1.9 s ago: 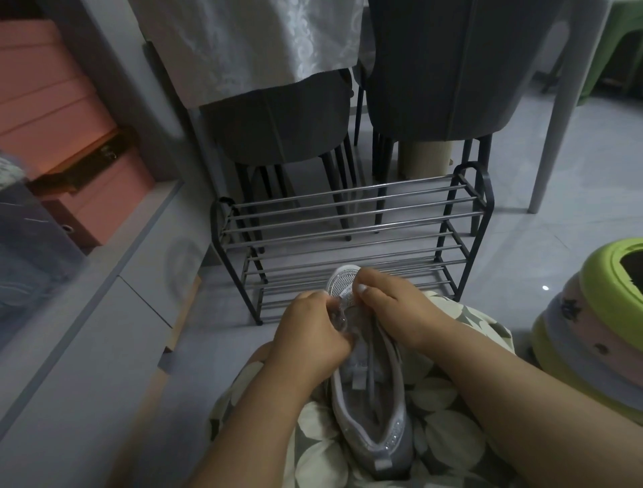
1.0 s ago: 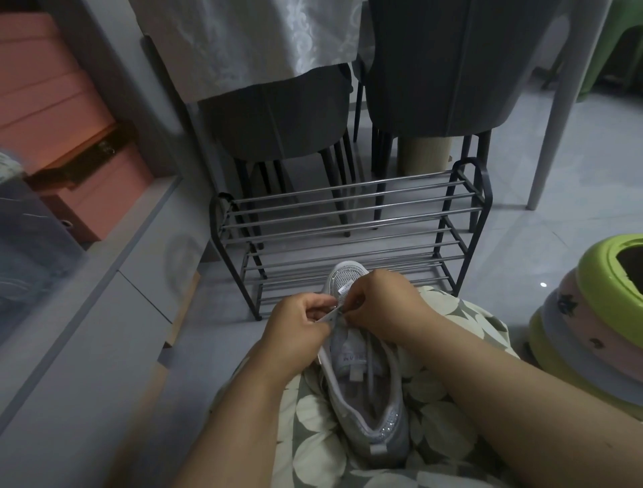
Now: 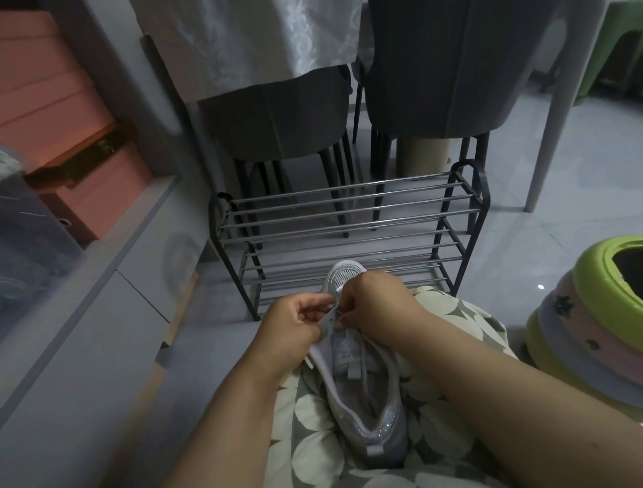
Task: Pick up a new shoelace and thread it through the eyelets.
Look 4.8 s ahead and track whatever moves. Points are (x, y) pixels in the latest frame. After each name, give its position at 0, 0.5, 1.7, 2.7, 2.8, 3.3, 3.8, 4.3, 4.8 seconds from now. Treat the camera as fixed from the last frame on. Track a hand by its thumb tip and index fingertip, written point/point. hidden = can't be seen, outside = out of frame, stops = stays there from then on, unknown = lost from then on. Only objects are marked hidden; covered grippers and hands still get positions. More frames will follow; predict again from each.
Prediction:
white shoelace: (337, 310) (341, 303) (351, 283) (322, 278) (321, 277) (331, 261) (333, 242) (334, 228) (331, 208)
left hand: (319, 335)/(336, 299) (319, 334)/(335, 294) (353, 299)/(355, 284) (319, 278)/(338, 289) (317, 276)/(336, 287) (318, 261)/(333, 266) (336, 235)/(346, 238) (336, 209)/(340, 213) (328, 141)/(332, 147)
right hand: (337, 312)/(336, 305) (358, 302)/(355, 309) (355, 274)/(356, 285) (362, 334)/(351, 343) (361, 330)/(353, 341) (349, 268)/(352, 277) (336, 244)/(342, 256) (332, 234)/(340, 244) (322, 242)/(319, 253)

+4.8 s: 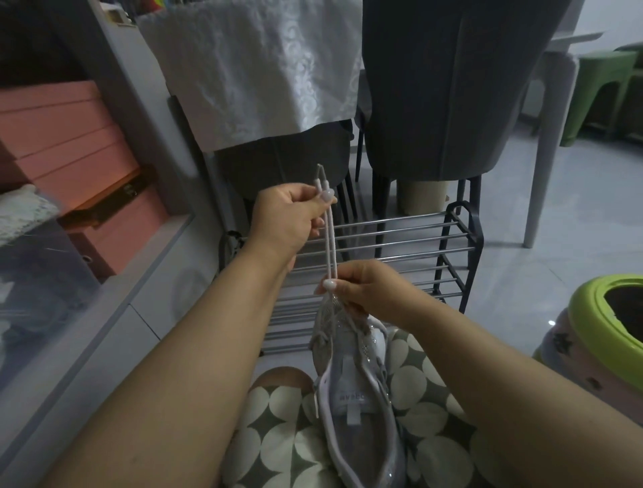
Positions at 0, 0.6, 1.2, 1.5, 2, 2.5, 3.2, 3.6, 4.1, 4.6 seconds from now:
white shoelace: (331, 252) (337, 290) (337, 292) (337, 293) (336, 294) (340, 272) (340, 235) (340, 229) (332, 215) (333, 210)
left hand: (328, 194)/(331, 200) (304, 324)/(307, 342) (322, 330)/(325, 332) (319, 329)/(317, 329) (320, 282)/(327, 289) (326, 226)/(341, 242) (322, 167)/(334, 174) (325, 184)/(335, 188) (312, 149)/(306, 150) (310, 169)/(314, 156)
right hand: (323, 282)/(320, 292) (327, 285)/(328, 305) (331, 289)/(333, 309) (330, 290)/(332, 309) (333, 291)/(340, 312) (340, 267)/(341, 288) (336, 239)/(337, 257) (335, 221)/(334, 239) (332, 204)/(330, 221) (338, 187)/(334, 205)

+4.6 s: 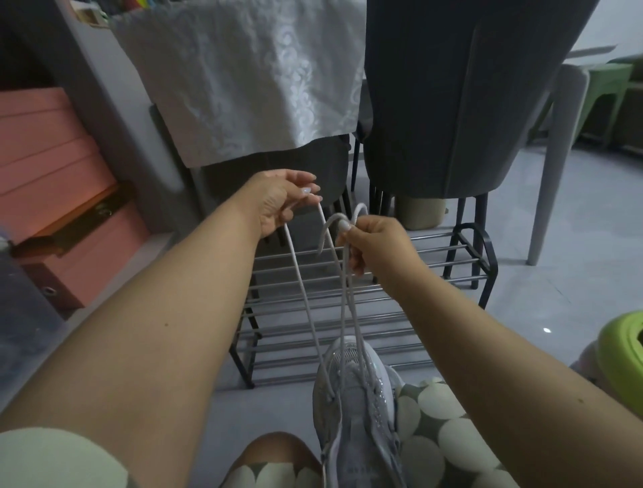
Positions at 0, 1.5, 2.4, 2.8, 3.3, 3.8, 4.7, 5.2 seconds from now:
white shoelace: (336, 247) (344, 279) (341, 311) (342, 334) (347, 330) (356, 313) (355, 343) (361, 341)
left hand: (308, 197)/(313, 182) (339, 224)/(353, 240) (344, 298)/(353, 324) (354, 293)/(360, 327) (342, 276)/(370, 323) (336, 293)/(358, 349) (327, 309)/(344, 304) (318, 317)/(323, 332)
right hand: (343, 222)/(338, 243) (330, 301)/(336, 326) (335, 251)/(347, 277) (332, 350)/(355, 368) (333, 330)/(340, 347) (335, 277)/(343, 303) (305, 285)/(317, 325) (319, 271)/(319, 319)

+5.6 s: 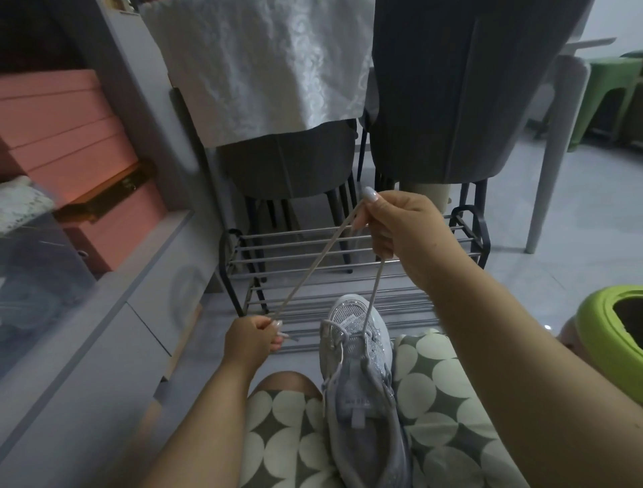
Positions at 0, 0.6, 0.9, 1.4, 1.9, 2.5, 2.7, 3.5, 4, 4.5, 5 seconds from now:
gray mesh sneaker: (359, 399) (359, 399) (359, 399) (357, 396) (360, 398) (361, 404) (363, 413) stops
white shoelace: (337, 241) (339, 293) (334, 295) (317, 337) (321, 334) (322, 336) (322, 340) stops
left hand: (277, 325)/(280, 329) (304, 328)/(310, 328) (312, 339)/(310, 338) (320, 342)/(320, 344) (328, 353)/(331, 351) (330, 354)/(330, 362) (327, 369)/(330, 370) (330, 360)/(330, 361) (326, 356)/(323, 359) (329, 360)/(326, 364) (338, 364)/(335, 364)
right hand: (365, 192)/(356, 228) (368, 246)/(378, 267) (375, 280)/(392, 278) (354, 309)/(364, 335) (350, 317)/(355, 354) (344, 323)/(365, 362) (353, 329)/(353, 374) (361, 353)/(343, 359) (354, 361)/(331, 358) (355, 364)/(333, 361) (354, 364)/(339, 363)

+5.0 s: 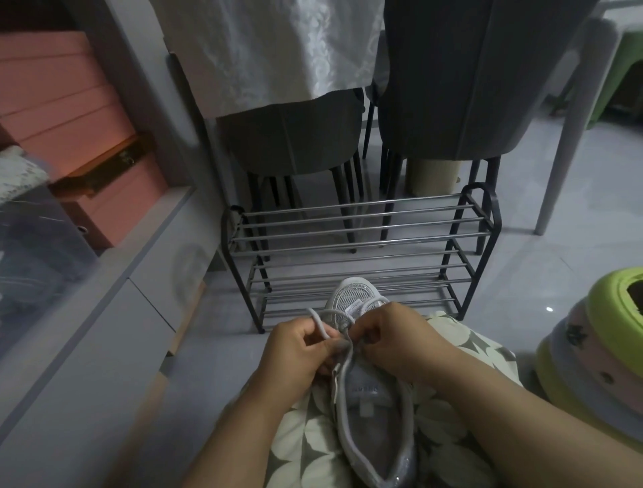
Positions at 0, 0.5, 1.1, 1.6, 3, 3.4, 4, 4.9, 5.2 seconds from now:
white shoelace: (329, 319) (331, 319) (347, 310) (345, 320) (359, 325) (357, 325) (381, 323) (383, 351) (382, 349)
left hand: (342, 342)/(339, 342) (342, 360)/(341, 338) (333, 361)/(329, 336) (338, 321)/(337, 280) (309, 291)/(301, 293) (325, 304)/(320, 309) (368, 352)/(348, 325) (363, 298)/(342, 321) (357, 294)/(362, 304)
right hand: (359, 342)/(343, 341) (350, 336)/(345, 334) (378, 283)/(380, 295) (369, 300)/(374, 311) (452, 241)/(457, 269) (401, 294)/(403, 308) (453, 248)/(463, 272) (442, 267)/(437, 314) (404, 276)/(406, 288)

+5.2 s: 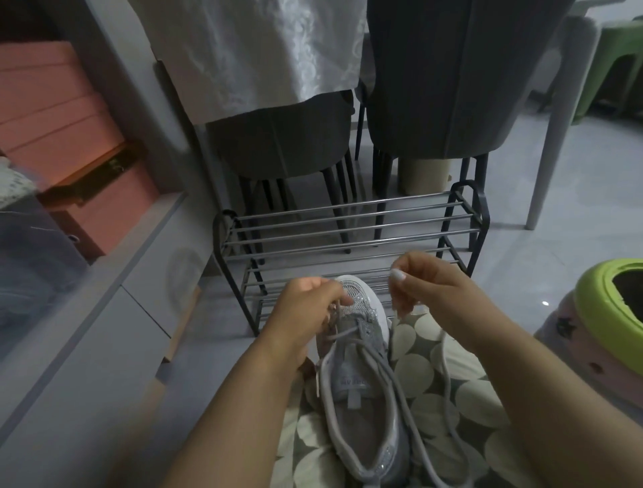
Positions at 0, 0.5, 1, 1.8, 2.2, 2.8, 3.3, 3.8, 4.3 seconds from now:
white shoelace: (370, 347) (354, 296) (364, 297) (370, 303) (370, 302) (376, 333) (373, 337) (370, 337) (375, 334)
left hand: (345, 293)/(350, 303) (332, 221)/(342, 239) (326, 234)/(326, 223) (358, 281)/(367, 309) (355, 293)/(366, 312) (351, 306)/(361, 331) (338, 297)/(365, 324) (333, 296)/(360, 324) (333, 283)/(360, 317)
right hand: (389, 274)/(392, 286) (385, 273)/(388, 283) (413, 249)/(405, 276) (374, 286)/(366, 283) (367, 288)/(362, 288) (375, 326)/(376, 320) (358, 323)/(365, 323) (355, 330)/(370, 327) (367, 328)/(370, 327)

